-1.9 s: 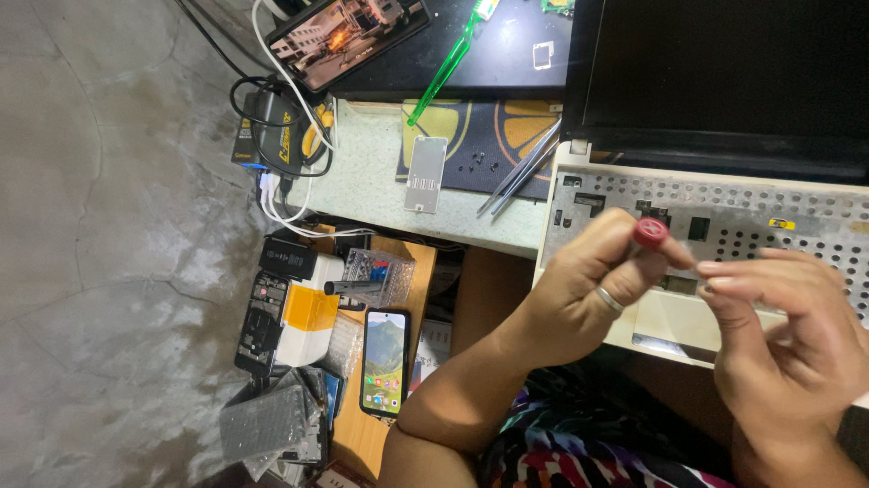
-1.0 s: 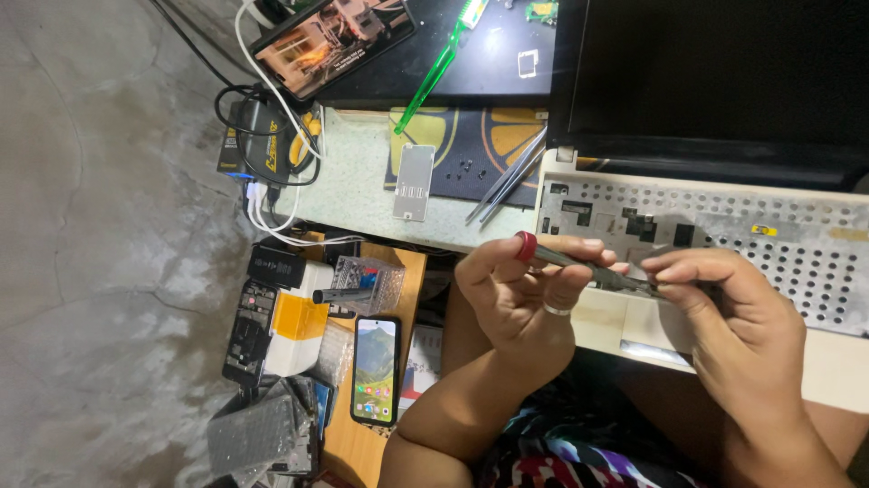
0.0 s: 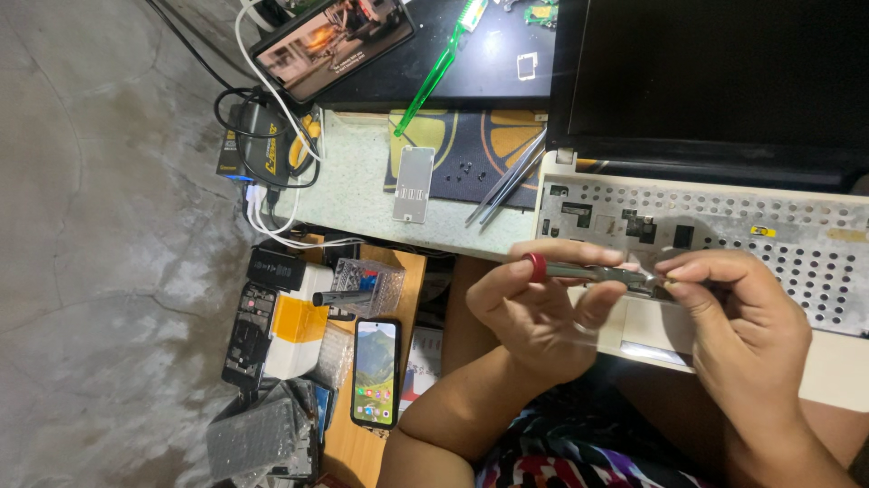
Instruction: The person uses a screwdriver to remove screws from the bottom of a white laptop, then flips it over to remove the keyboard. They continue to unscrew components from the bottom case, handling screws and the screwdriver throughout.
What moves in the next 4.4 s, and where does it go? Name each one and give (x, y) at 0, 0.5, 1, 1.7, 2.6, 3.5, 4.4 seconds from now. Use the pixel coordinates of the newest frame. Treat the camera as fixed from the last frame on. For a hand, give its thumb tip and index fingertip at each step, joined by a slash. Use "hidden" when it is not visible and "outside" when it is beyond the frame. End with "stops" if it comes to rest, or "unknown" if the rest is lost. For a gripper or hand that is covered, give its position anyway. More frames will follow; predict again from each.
red-capped screwdriver: (588, 274) (593, 275) (580, 260) (527, 169) (538, 171) (556, 183) (559, 179)
left hand: (613, 297)/(533, 266) (626, 294)/(544, 259) (607, 275)/(523, 244) (550, 181)/(494, 145) (563, 185)/(519, 156) (576, 191)/(556, 168) (581, 188)/(562, 165)
right hand: (676, 284)/(680, 279) (672, 289)/(676, 275) (658, 286)/(671, 246) (585, 311)/(601, 244) stops

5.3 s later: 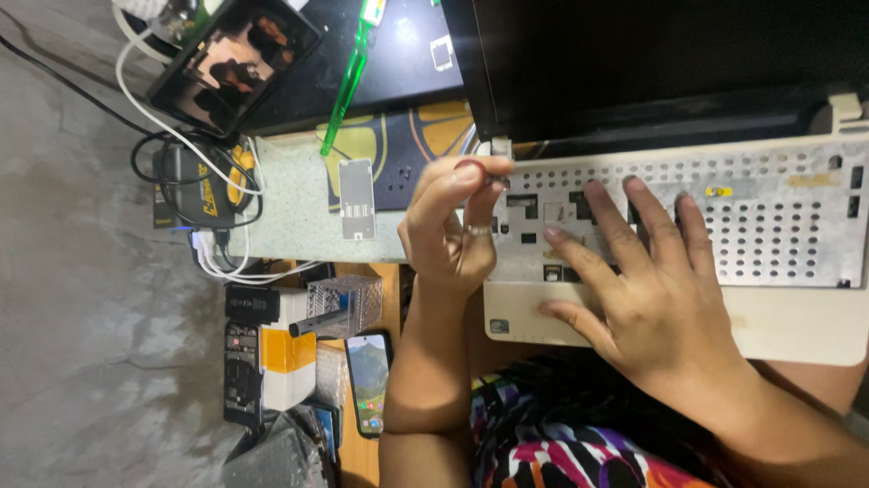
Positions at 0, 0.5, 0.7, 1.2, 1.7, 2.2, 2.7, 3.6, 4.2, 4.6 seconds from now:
red-capped screwdriver: (486, 178) (483, 184) (484, 181) (491, 172) (483, 168) (497, 156) (462, 182) (445, 177) (307, 159) (334, 139)
left hand: (507, 185)/(476, 172) (521, 205)/(461, 180) (494, 200)/(468, 180) (528, 195)/(471, 166) (491, 179)/(472, 143) (504, 175)/(486, 150) (500, 192)/(440, 165) (483, 188)/(415, 174) (390, 163)/(314, 129) (405, 154)/(337, 102)
right hand: (545, 312)/(550, 236) (545, 312)/(553, 238) (545, 313)/(553, 239) (546, 309)/(554, 234) (545, 310)/(552, 233) (544, 301)/(562, 222) (519, 294)/(556, 197) (517, 290)/(555, 196) (520, 295)/(555, 203) (518, 297)/(556, 206)

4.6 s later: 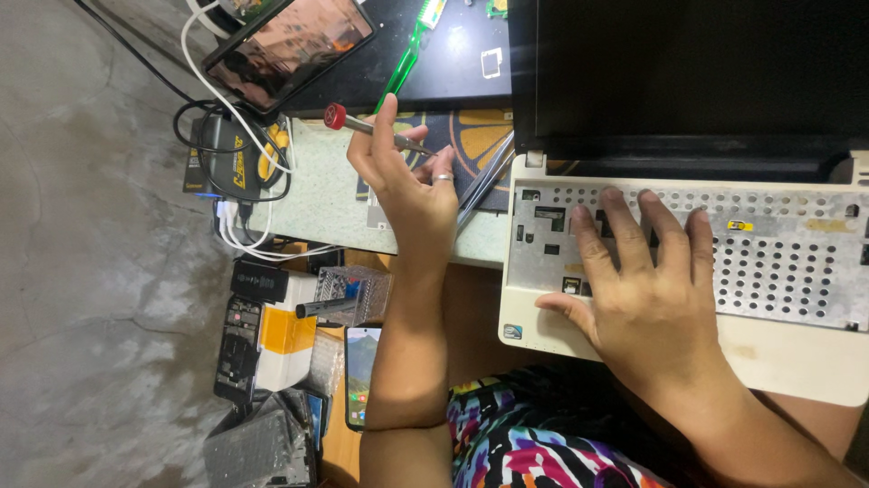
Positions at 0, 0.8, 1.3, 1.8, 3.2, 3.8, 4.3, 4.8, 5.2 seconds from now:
red-capped screwdriver: (380, 133) (366, 180) (545, 341) (542, 337) (722, 402) (674, 387) (573, 273) (491, 179) (499, 203)
left hand: (443, 156)/(391, 98) (409, 181)/(395, 160) (560, 339)/(559, 322) (571, 356)/(554, 331) (691, 372)/(725, 348) (706, 392)/(728, 340) (582, 206)/(578, 219) (549, 199)/(534, 188) (555, 203)/(529, 201)
right hand: (538, 304)/(585, 220) (579, 325)/(611, 245) (689, 358)/(676, 340) (683, 372)/(689, 343) (808, 389)/(795, 374) outside/(822, 305) (599, 266)/(534, 234) (790, 139)/(773, 132) outside

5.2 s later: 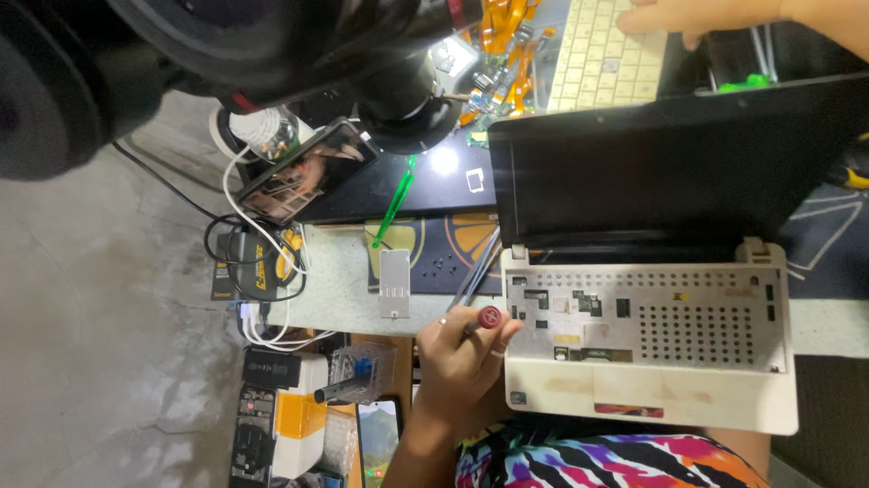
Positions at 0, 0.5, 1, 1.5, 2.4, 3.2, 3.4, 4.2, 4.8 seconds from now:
red-capped screwdriver: (477, 324) (497, 326) (509, 344) (446, 375) (492, 408) (492, 401) (489, 400) (479, 387) (460, 382)
cream laptop keyboard: (611, 54) (564, 60) (628, 169) (710, 309) (653, 398) (690, 405) (692, 404) (650, 396) (658, 373)
left hand: (520, 322)/(499, 322) (533, 328)/(499, 340) (546, 346)/(504, 364) (502, 363)/(495, 350) (507, 400)/(516, 399) (516, 397)/(523, 389) (514, 395)/(521, 388) (509, 395)/(513, 385) (506, 379)/(505, 371)
right hand: (682, 141)/(677, 134) (593, 284)/(588, 273) (603, 327)/(602, 309) (693, 417)/(686, 389) (642, 430)/(626, 417) (770, 396)/(807, 359) (772, 387)/(803, 352) (771, 357)/(788, 308) (773, 355)/(800, 319)

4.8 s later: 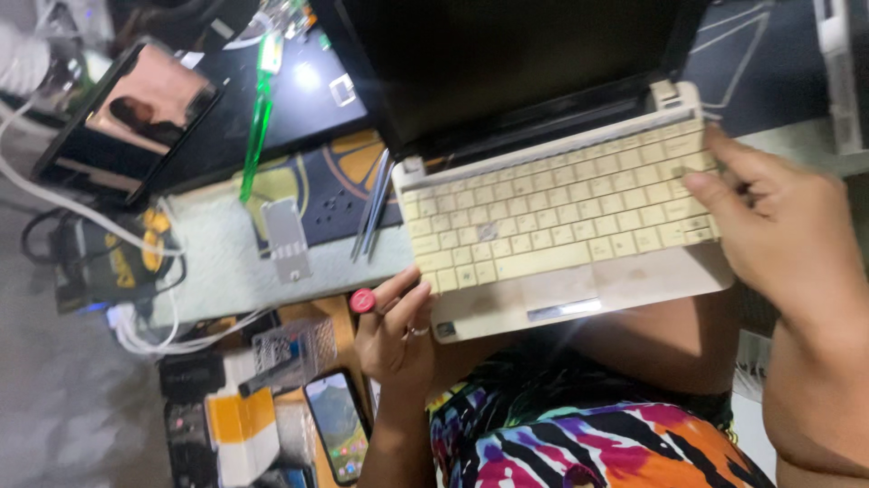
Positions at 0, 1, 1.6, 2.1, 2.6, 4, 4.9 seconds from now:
red-capped screwdriver: (375, 308) (371, 292) (371, 288) (370, 288) (382, 281) (387, 274) (392, 275)
left hand: (428, 291)/(422, 281) (424, 287)/(416, 275) (428, 286)/(413, 271) (426, 286)/(415, 271) (420, 281)/(415, 265) (428, 281)/(419, 265) (430, 280)/(424, 265)
right hand: (694, 185)/(714, 139) (692, 223)/(691, 146) (682, 234)/(682, 168) (673, 239)/(681, 190) (654, 272)/(683, 230) (526, 324)/(527, 263) (561, 316)/(574, 276)

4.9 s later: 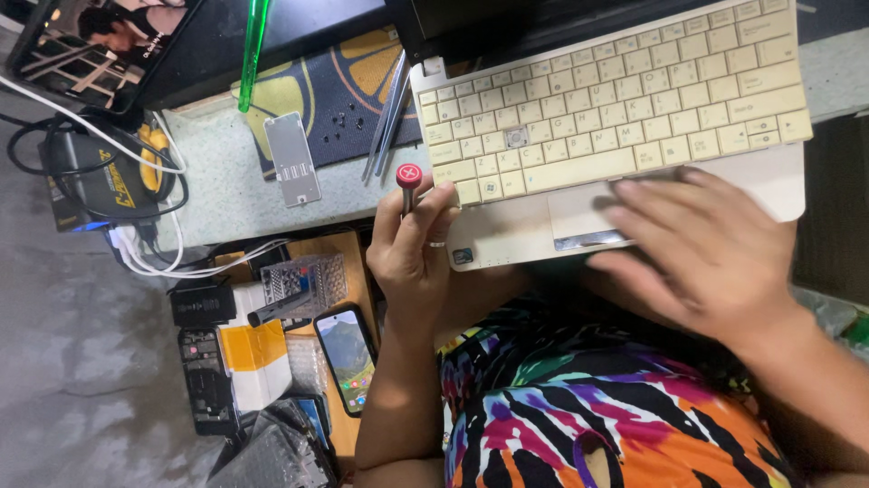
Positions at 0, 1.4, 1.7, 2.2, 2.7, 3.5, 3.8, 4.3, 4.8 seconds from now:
red-capped screwdriver: (409, 198) (381, 162) (377, 165) (397, 170) (394, 170) (396, 179) (404, 182) (357, 215) (390, 250)
cream laptop keyboard: (611, 104) (607, 100) (603, 102) (599, 106) (603, 109) (602, 111) (589, 109) (580, 98) (578, 96)
left hand: (451, 205)/(445, 186) (445, 198)/(423, 154) (444, 199)/(421, 157) (458, 203)/(432, 174) (454, 204)/(432, 169) (446, 214)/(428, 169) (445, 208)/(430, 168) (372, 224)/(392, 212) (432, 232)/(422, 213)
right hand: (597, 250)/(619, 202) (731, 157)/(787, 70) (709, 169)/(764, 65) (671, 173)/(758, 34) (662, 174)/(740, 66) (477, 204)/(474, 152) (470, 199)/(473, 172) (477, 192)/(479, 170) (478, 184)/(479, 164)

